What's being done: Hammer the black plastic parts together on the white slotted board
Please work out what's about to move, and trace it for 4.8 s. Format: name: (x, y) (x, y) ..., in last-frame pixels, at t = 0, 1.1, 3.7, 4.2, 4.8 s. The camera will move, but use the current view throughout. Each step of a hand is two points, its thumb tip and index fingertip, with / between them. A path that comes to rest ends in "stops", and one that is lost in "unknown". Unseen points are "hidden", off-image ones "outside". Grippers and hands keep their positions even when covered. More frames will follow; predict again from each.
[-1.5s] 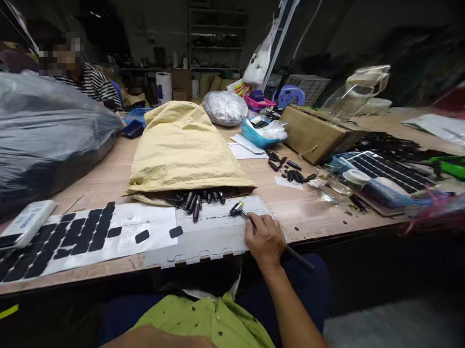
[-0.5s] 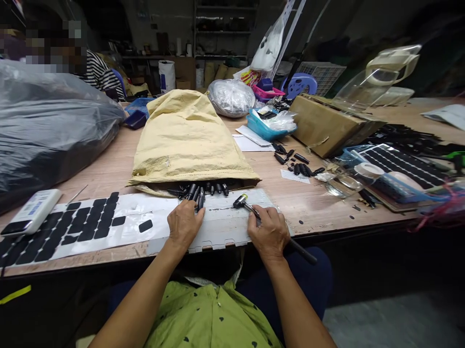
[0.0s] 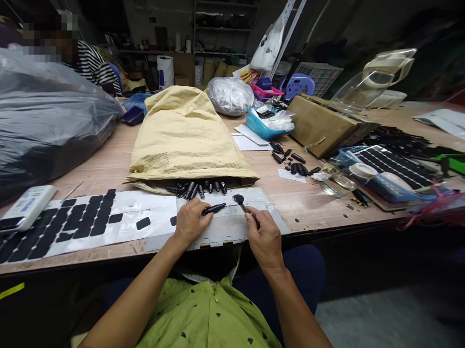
small hammer with black grip: (252, 217) (232, 213) (250, 209) stops
black plastic part: hidden hidden hidden (172, 189) (213, 212)
right hand: (249, 214)/(245, 206) (234, 215)/(227, 205) (249, 209)/(249, 203) stops

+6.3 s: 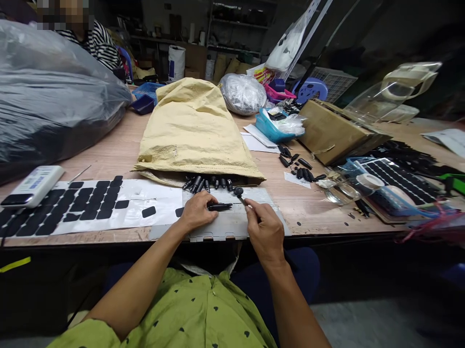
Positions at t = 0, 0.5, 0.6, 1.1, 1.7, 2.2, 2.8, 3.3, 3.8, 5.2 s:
small hammer with black grip: (251, 209) (258, 204) (258, 203) (259, 204) (258, 203) (258, 203) (247, 212) (240, 211) (256, 203) (256, 205)
black plastic part: (219, 207) (219, 206) (220, 206) (221, 256) hidden hidden hidden hidden hidden hidden
black plastic part: hidden hidden hidden hidden (195, 183) (214, 204) (214, 206) (214, 204) (214, 205) hidden
left hand: (215, 212)/(218, 205) (216, 208)/(218, 205) (216, 207)/(218, 205) (213, 251)/(220, 248) (200, 183)/(192, 184) (214, 206)/(210, 204) (215, 207)/(214, 204) (215, 207)/(215, 204) (213, 208)/(214, 204) (204, 192)/(197, 190)
right hand: (249, 208)/(244, 200) (257, 204)/(256, 199) (257, 204)/(256, 199) (257, 204)/(256, 199) (257, 204)/(256, 199) (256, 204)/(256, 198) (247, 207)/(240, 202) (240, 210)/(233, 204) (255, 204)/(252, 200) (254, 205)/(254, 200)

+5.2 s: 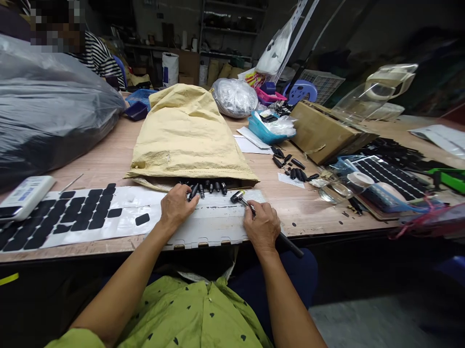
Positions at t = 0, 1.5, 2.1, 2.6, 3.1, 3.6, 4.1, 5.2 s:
small hammer with black grip: (251, 207) (234, 219) (243, 212) (252, 207) stops
black plastic part: (193, 192) (211, 208) (214, 209) (214, 208) (215, 207) (214, 258) hidden hidden
left hand: (198, 196)/(191, 195) (213, 211)/(212, 208) (211, 213)/(211, 209) (211, 211)/(211, 209) (211, 207)/(211, 209) (212, 265)/(217, 256) (217, 254)/(213, 249) (200, 209)/(201, 207)
right hand: (249, 208)/(248, 202) (235, 216)/(229, 205) (240, 210)/(236, 200) (251, 207)/(250, 201) stops

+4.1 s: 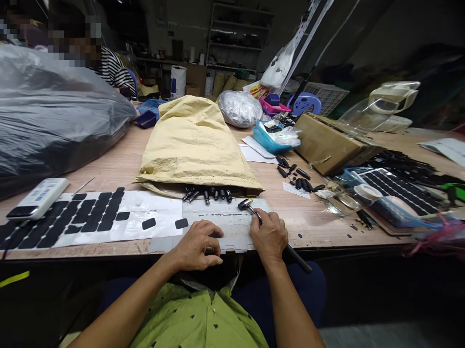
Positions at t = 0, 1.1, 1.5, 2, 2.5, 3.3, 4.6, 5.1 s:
small hammer with black grip: (257, 215) (257, 216) (256, 216) (247, 220) (231, 223) (255, 215) stops
left hand: (221, 262)/(218, 257) (205, 216)/(206, 214) (216, 215)/(214, 212) (217, 216)/(217, 212) (217, 216)/(216, 214) (215, 207)/(213, 217) (225, 264)/(224, 258) (195, 198)/(196, 199)
right hand: (256, 216)/(256, 210) (256, 216)/(255, 210) (257, 216)/(255, 210) (245, 218)/(239, 209) (232, 219)/(226, 211) (254, 216)/(254, 210) stops

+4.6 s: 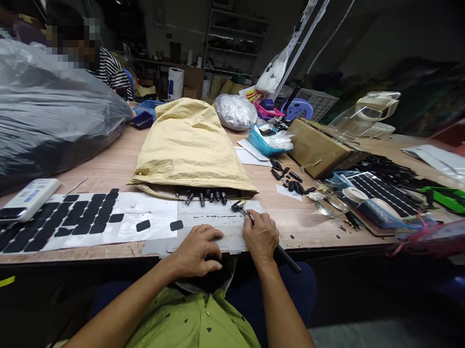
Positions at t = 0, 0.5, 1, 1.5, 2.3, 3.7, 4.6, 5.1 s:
small hammer with black grip: (249, 217) (250, 216) (250, 216) (250, 216) (242, 223) (251, 218) stops
black plastic part: (190, 199) (190, 195) (188, 196) (205, 213) (211, 216) (213, 216) hidden hidden
black plastic part: hidden hidden hidden hidden hidden (202, 198) (202, 196) (199, 211)
left hand: (220, 265)/(219, 259) (190, 199)/(191, 200) (193, 197)/(186, 198) (204, 215)/(202, 214) (211, 220)/(211, 217) (210, 212)/(207, 222) (209, 199)/(201, 198) (197, 215)/(198, 212)
right hand: (248, 217)/(248, 212) (248, 217)/(248, 211) (249, 217)/(248, 211) (249, 217)/(248, 211) (240, 222)/(234, 212) (250, 218)/(249, 211) stops

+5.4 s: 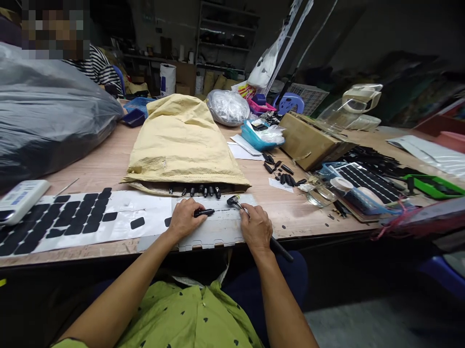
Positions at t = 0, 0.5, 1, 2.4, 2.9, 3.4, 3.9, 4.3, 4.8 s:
small hammer with black grip: (245, 211) (233, 219) (222, 221) (251, 208) (251, 209) (252, 208) (252, 208) (252, 209) (245, 215)
black plastic part: hidden hidden hidden hidden (217, 191) (209, 208) (208, 208) (210, 210) (212, 211)
left hand: (205, 215)/(205, 211) (206, 214)/(207, 210) (205, 215)/(207, 211) (224, 200)/(222, 191) (218, 197)/(216, 192) (203, 214)/(205, 210) (202, 214)/(206, 207) (207, 213)/(208, 209) (209, 216)/(210, 212)
right hand: (245, 211)/(242, 206) (230, 218)/(226, 210) (222, 220)/(217, 212) (250, 209)/(250, 204) (250, 209)/(250, 204) (250, 209)/(250, 205) (250, 209)/(250, 205) (250, 210)/(250, 205) (243, 213)/(239, 207)

